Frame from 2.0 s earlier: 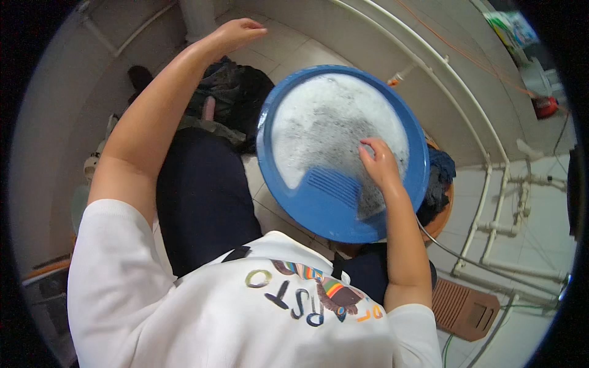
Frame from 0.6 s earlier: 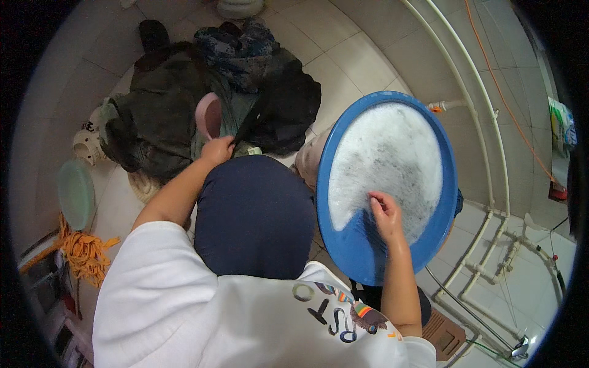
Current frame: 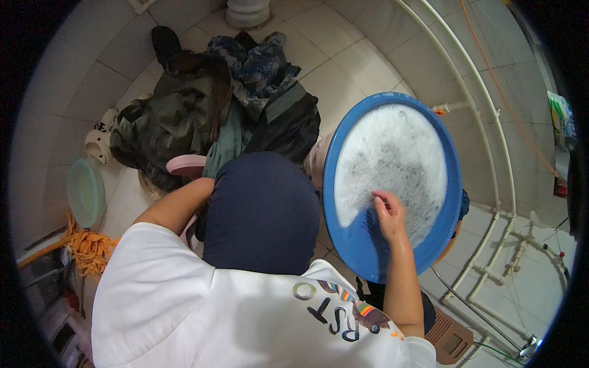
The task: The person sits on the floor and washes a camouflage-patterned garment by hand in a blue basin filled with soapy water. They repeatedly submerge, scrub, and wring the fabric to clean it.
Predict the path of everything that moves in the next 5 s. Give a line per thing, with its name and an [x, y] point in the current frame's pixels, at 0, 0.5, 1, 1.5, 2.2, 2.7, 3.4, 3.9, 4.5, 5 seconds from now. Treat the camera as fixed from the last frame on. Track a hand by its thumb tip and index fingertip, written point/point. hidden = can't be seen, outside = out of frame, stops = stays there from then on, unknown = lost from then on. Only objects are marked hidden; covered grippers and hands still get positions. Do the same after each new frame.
blue camouflage jacket: [255, 66] [255, 66] [253, 70] [245, 80] [486, 238] [437, 171] [311, 43] [341, 91] [444, 185] [407, 201]
pink slipper: [187, 166] [201, 160] [218, 153] [239, 145] stops
left hand: [218, 204]/[213, 203] [247, 111]/[254, 95] [238, 135]/[239, 120] [186, 83]/[181, 75] [510, 281]/[518, 260] [311, 103]/[285, 100] unknown
right hand: [378, 199]/[375, 194] [379, 195]/[377, 190] [374, 202]/[373, 198] [392, 213]/[390, 205] [462, 234]/[474, 201] [477, 246]/[480, 226] [467, 209]/[473, 199] [508, 223]/[509, 207] [497, 247]/[503, 243] [424, 216]/[439, 202]

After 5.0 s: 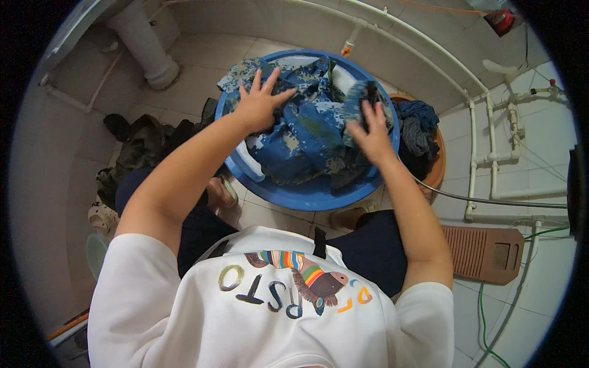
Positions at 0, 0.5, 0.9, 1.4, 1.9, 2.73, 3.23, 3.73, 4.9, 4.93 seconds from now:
blue camouflage jacket: [308, 120] [298, 115] [294, 114] [297, 116] [299, 112] [300, 98] [298, 98] [294, 98] [297, 109] [297, 110]
left hand: [260, 110]/[292, 88] [267, 126]/[280, 106] [275, 131]/[284, 117] [269, 148]/[270, 149] [284, 132]/[283, 133] [311, 157]/[318, 132] [288, 132]/[291, 117] [267, 144]/[266, 140] [310, 117]/[311, 121] [309, 111]/[314, 118]
right hand: [352, 127]/[363, 107] [334, 144]/[341, 136] [331, 133]/[340, 146] [336, 137]/[338, 139] [336, 141]/[341, 141] [349, 113]/[347, 102] [351, 130]/[349, 122] [345, 151]/[348, 152] [363, 99]/[353, 97] [359, 99]/[349, 97]

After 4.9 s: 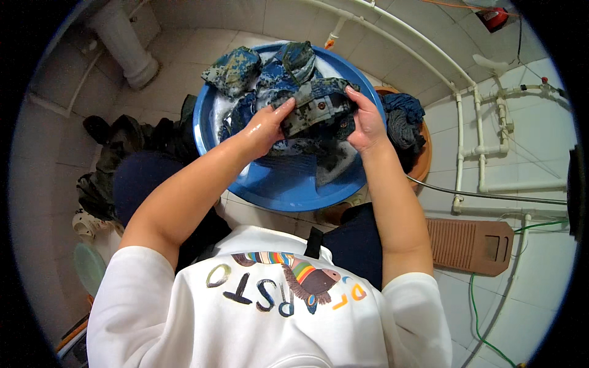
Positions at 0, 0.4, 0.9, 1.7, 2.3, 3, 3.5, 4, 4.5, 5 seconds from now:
left hand: [294, 101]/[299, 109] [286, 103]/[285, 98] [306, 130]/[322, 102] [297, 123]/[291, 114] [278, 94]/[288, 102] [292, 114]/[302, 122] [296, 116]/[297, 116] [271, 108]/[281, 107] [290, 116]/[301, 122] [296, 119]/[303, 123]
right hand: [348, 88]/[337, 86] [344, 100]/[345, 97] [309, 116]/[302, 119] [328, 138]/[337, 137] [287, 123]/[287, 112] [300, 113]/[298, 118] [305, 106]/[311, 116] [260, 144]/[263, 126] [279, 123]/[280, 126] [303, 112]/[303, 120]

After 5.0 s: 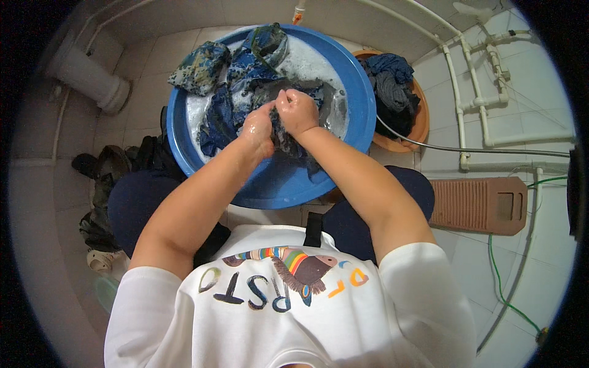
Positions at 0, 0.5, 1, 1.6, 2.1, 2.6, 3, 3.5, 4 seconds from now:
left hand: [273, 103]/[282, 105] [252, 85]/[261, 90] [264, 99]/[255, 101] [266, 98]/[280, 102] [255, 107]/[267, 107] [255, 107]/[266, 109] [257, 99]/[249, 100] [246, 99]/[259, 99] [257, 100]/[272, 103]
right hand: [278, 94]/[280, 102] [323, 76]/[322, 86] [307, 107]/[312, 104] [262, 99]/[268, 107] [242, 121]/[245, 121] [257, 107]/[262, 110] [304, 105]/[316, 109] [234, 123]/[245, 115] [245, 118]/[251, 122]

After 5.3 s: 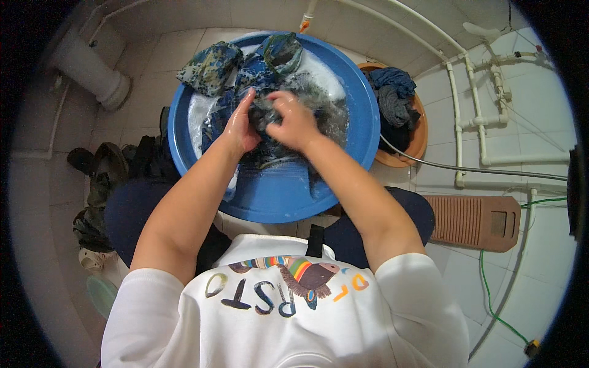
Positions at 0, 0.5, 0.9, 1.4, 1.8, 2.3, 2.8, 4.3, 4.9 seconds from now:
blue camouflage jacket: [258, 92] [256, 96] [258, 99] [269, 102] [263, 98] [261, 93] [257, 96] [258, 98] [261, 99]
left hand: [254, 92]/[270, 102] [273, 109]/[285, 112] [274, 113]/[285, 117] [259, 100]/[272, 106] [255, 98]/[261, 105] [273, 110]/[285, 115] [267, 113]/[282, 120] [275, 112]/[286, 118] [257, 117]/[272, 120]
right hand: [273, 125]/[276, 109] [283, 105]/[287, 109] [281, 109]/[286, 115] [308, 98]/[315, 104] [290, 115]/[299, 105] [273, 114]/[281, 115] [274, 112]/[283, 116] [274, 111]/[282, 118] [245, 133]/[253, 135]

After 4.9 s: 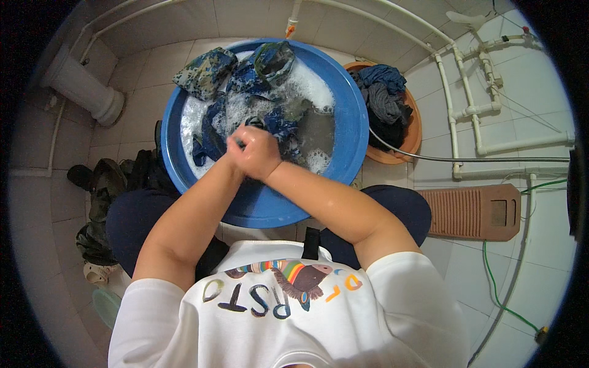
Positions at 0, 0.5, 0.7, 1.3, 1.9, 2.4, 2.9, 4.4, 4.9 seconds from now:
blue camouflage jacket: [250, 101] [253, 109] [251, 107] [244, 104] [247, 104] [254, 110] [245, 103] [259, 113] [246, 107]
left hand: [248, 119]/[262, 121] [242, 109]/[246, 111] [240, 107]/[246, 109] [257, 112]/[277, 117] [253, 116]/[269, 120] [235, 105]/[244, 108] [228, 108]/[247, 111] [249, 145]/[243, 138] [179, 87]/[177, 87]
right hand: [236, 134]/[244, 135] [303, 123]/[313, 125] [301, 118]/[306, 111] [261, 113]/[273, 118] [245, 130]/[250, 132] [299, 117]/[309, 119] [234, 141]/[237, 128] [306, 130]/[302, 113] [295, 102]/[294, 96]

